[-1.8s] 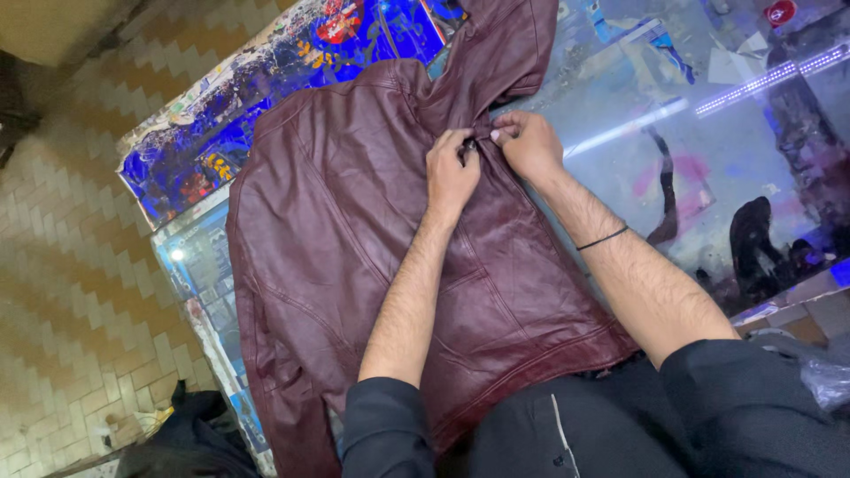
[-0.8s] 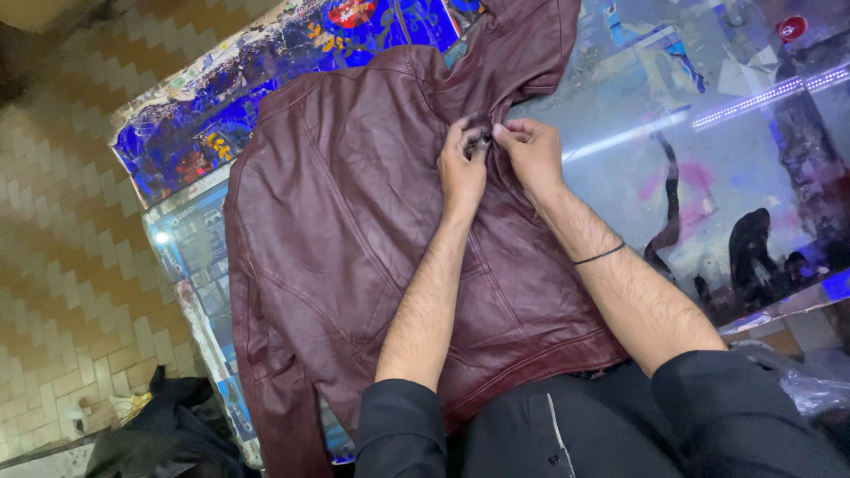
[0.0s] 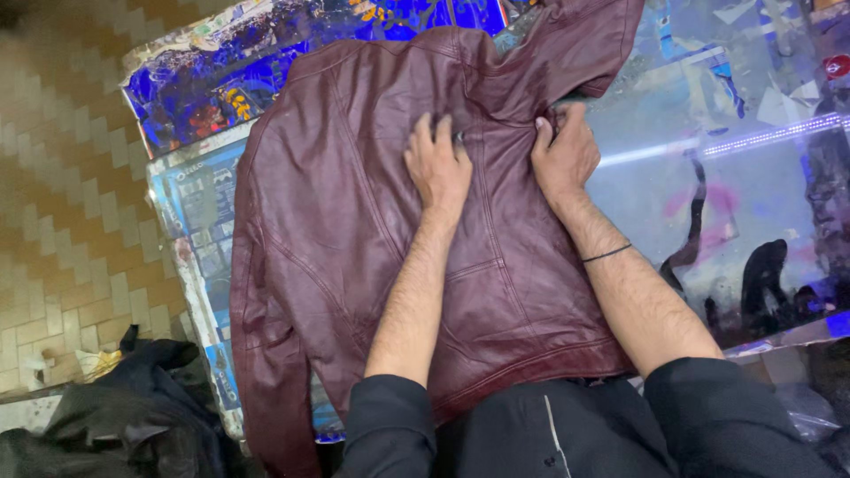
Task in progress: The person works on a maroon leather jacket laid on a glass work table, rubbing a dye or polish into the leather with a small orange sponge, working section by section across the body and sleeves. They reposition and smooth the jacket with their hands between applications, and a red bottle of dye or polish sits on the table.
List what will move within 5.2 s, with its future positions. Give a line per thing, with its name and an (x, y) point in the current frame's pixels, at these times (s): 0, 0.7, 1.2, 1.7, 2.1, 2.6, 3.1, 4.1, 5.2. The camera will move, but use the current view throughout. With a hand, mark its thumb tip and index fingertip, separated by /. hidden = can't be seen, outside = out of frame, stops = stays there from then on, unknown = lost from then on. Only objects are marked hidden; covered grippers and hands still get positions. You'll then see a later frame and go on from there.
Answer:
maroon leather jacket: (398, 219) (383, 220) (373, 226) (372, 232) (378, 253) (388, 254) (415, 266) (445, 245) (434, 226)
left hand: (460, 146)/(446, 115) (358, 123)/(338, 107) (479, 127)/(459, 85) (490, 155)/(473, 114) (433, 341)/(420, 305) (418, 360)/(406, 326) (571, 202)/(557, 163) (575, 180)/(556, 137) (499, 122)/(460, 109)
right hand: (540, 121)/(559, 113) (525, 119)/(523, 89) (539, 122)/(543, 87) (517, 213)/(524, 166) (524, 217)/(534, 167) (567, 340)/(577, 279) (581, 345)/(602, 289) (571, 84)/(564, 93) (561, 114)/(576, 110)

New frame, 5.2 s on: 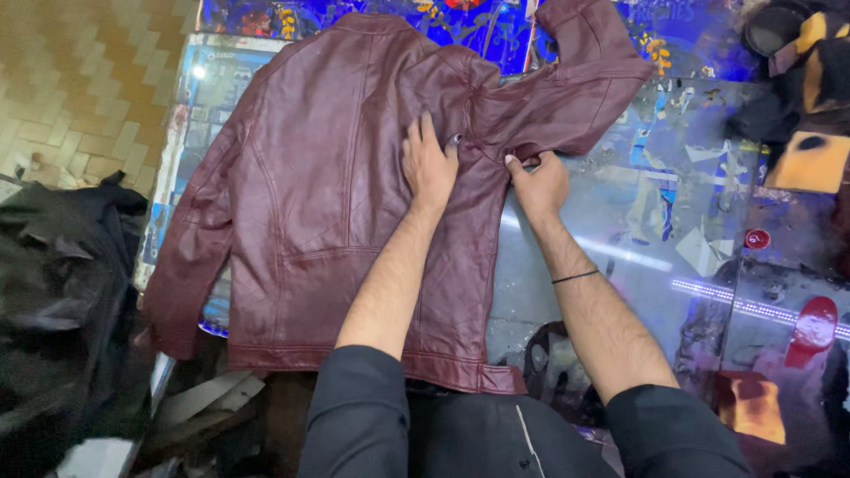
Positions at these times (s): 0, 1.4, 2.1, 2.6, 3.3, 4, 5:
small orange sponge stained with red dye: (750, 405) (750, 405) (740, 394) outside (790, 430) (826, 410) (739, 379)
left hand: (456, 138)/(429, 110) (498, 191)/(500, 160) (516, 208)/(504, 166) (538, 224)/(515, 172) (538, 223)/(515, 170) (540, 220)/(515, 165) (534, 238)/(527, 206)
right hand: (509, 158)/(525, 163) (515, 150)/(541, 161) (729, 405)/(773, 390) (848, 376)/outside (785, 438)/(785, 417) (821, 425)/(825, 402) (719, 386)/(741, 359)

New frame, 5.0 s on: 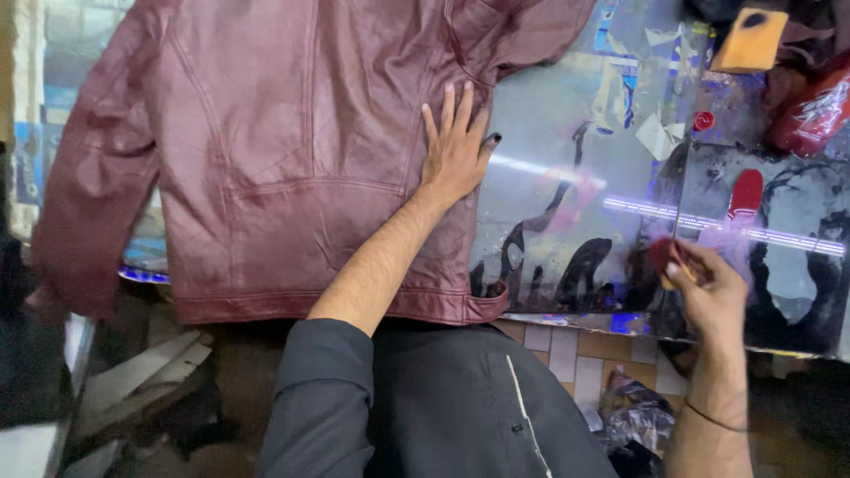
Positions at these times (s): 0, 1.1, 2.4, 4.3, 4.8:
small orange sponge stained with red dye: (672, 263) (497, 87) (522, 92) hidden (427, 68)
left hand: (493, 144)/(484, 109) (453, 168)/(421, 96) (440, 156)/(412, 93) unknown
right hand: (663, 264)/(681, 237) (490, 121)/(484, 107) (524, 119)/(525, 96) unknown

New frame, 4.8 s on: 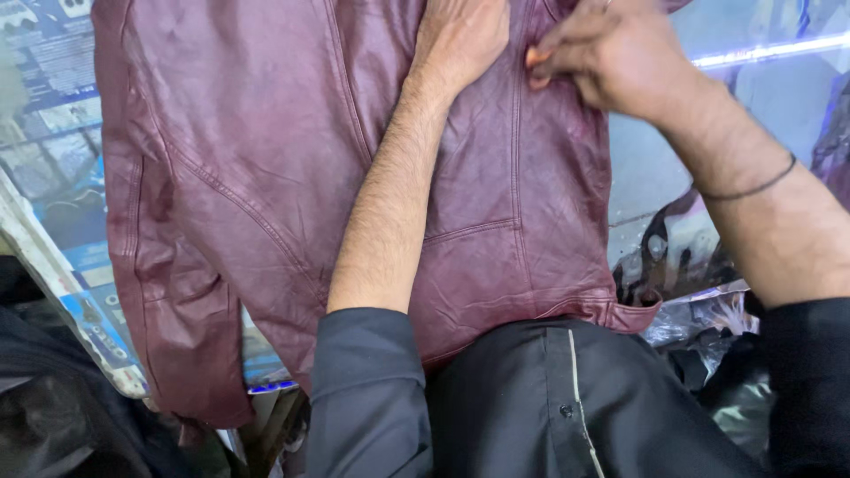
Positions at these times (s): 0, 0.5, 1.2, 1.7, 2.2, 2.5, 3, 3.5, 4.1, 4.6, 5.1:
small orange sponge stained with red dye: (538, 60) (680, 29) (544, 61) (559, 36) (567, 18) (526, 41) (530, 38) (525, 31) (542, 16) (525, 56) (559, 15)
right hand: (561, 54)/(538, 58) (673, 72)/(657, 60) (569, 96)/(543, 90) (578, 62)/(561, 60) (566, 63)/(547, 57) (555, 51)/(538, 48) (550, 55)/(533, 55) (549, 36)/(534, 30) (536, 47)/(529, 42) (541, 65)/(525, 58) (559, 52)/(556, 38)

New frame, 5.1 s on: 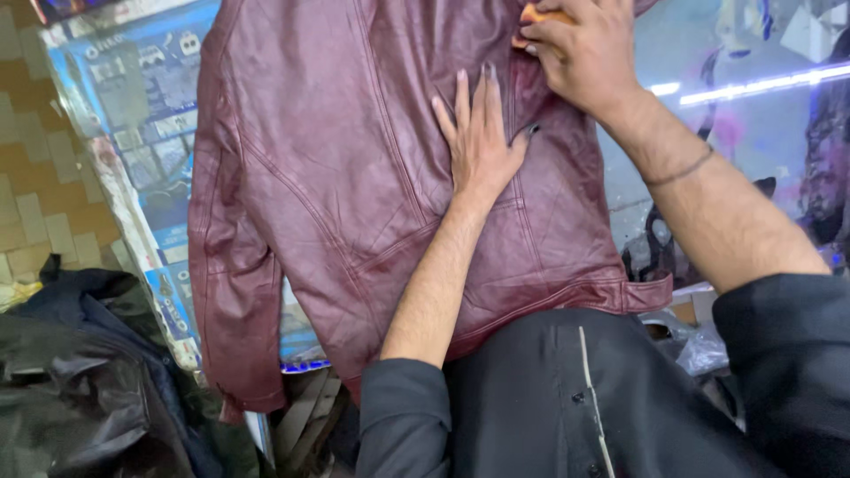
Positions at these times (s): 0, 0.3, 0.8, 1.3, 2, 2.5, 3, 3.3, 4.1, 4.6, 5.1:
small orange sponge stained with red dye: (539, 23) (561, 61) (540, 22) (623, 40) (560, 131) (536, 137) (508, 75) (602, 70) outside outside outside
left hand: (530, 137)/(489, 73) (529, 165)/(487, 108) (531, 163)/(485, 109) (530, 164)/(491, 109) (575, 230)/(528, 174) (573, 229)/(527, 173) (573, 228)/(528, 170) (571, 229)/(531, 172) (566, 223)/(528, 169) (566, 218)/(529, 166) (618, 233)/(580, 187)
right hand: (543, 52)/(538, 40) (554, 99)/(547, 86) (543, 65)/(527, 55) (617, 75)/(612, 63) (589, 128)/(568, 127) (568, 135)/(548, 135) (537, 83)/(520, 82) (609, 97)/(597, 85) outside outside outside

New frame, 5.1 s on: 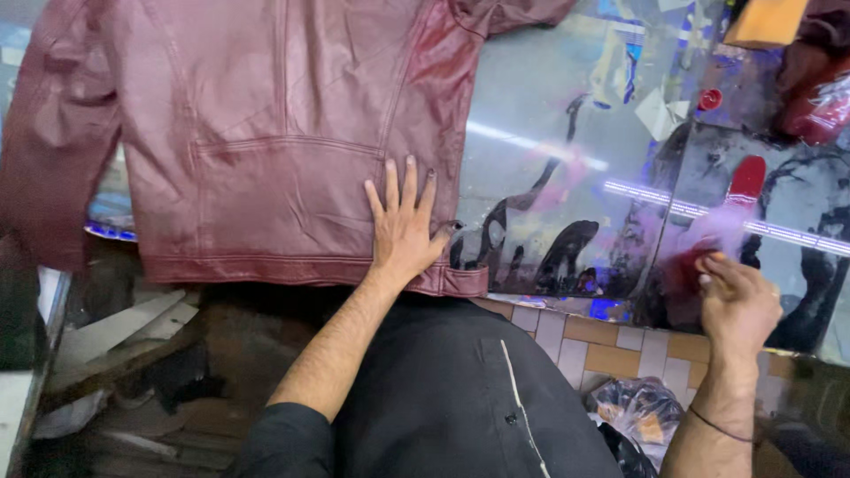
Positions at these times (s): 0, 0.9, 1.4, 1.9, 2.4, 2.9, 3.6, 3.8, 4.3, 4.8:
small orange sponge stained with red dye: (711, 266) (665, 228) (433, 135) (419, 114) (439, 150) (445, 76) (467, 65) (466, 42) (419, 108) (411, 102)
left hand: (449, 229)/(430, 172) (453, 249)/(449, 198) (441, 281)/(460, 228) (438, 281)/(458, 229) (439, 284)/(458, 229) (440, 283)/(458, 229) (436, 283)/(458, 228) (433, 281)/(457, 228) (429, 249)/(431, 199) (428, 247)/(431, 197)
right hand: (710, 281)/(710, 268) (657, 230)/(679, 215) (457, 134)/(436, 120) (451, 111)/(428, 105) (466, 146)/(441, 135) (466, 92)/(442, 81) (472, 106)/(445, 92) (482, 65)/(457, 57) (447, 114)/(424, 105) (439, 113)/(413, 103)

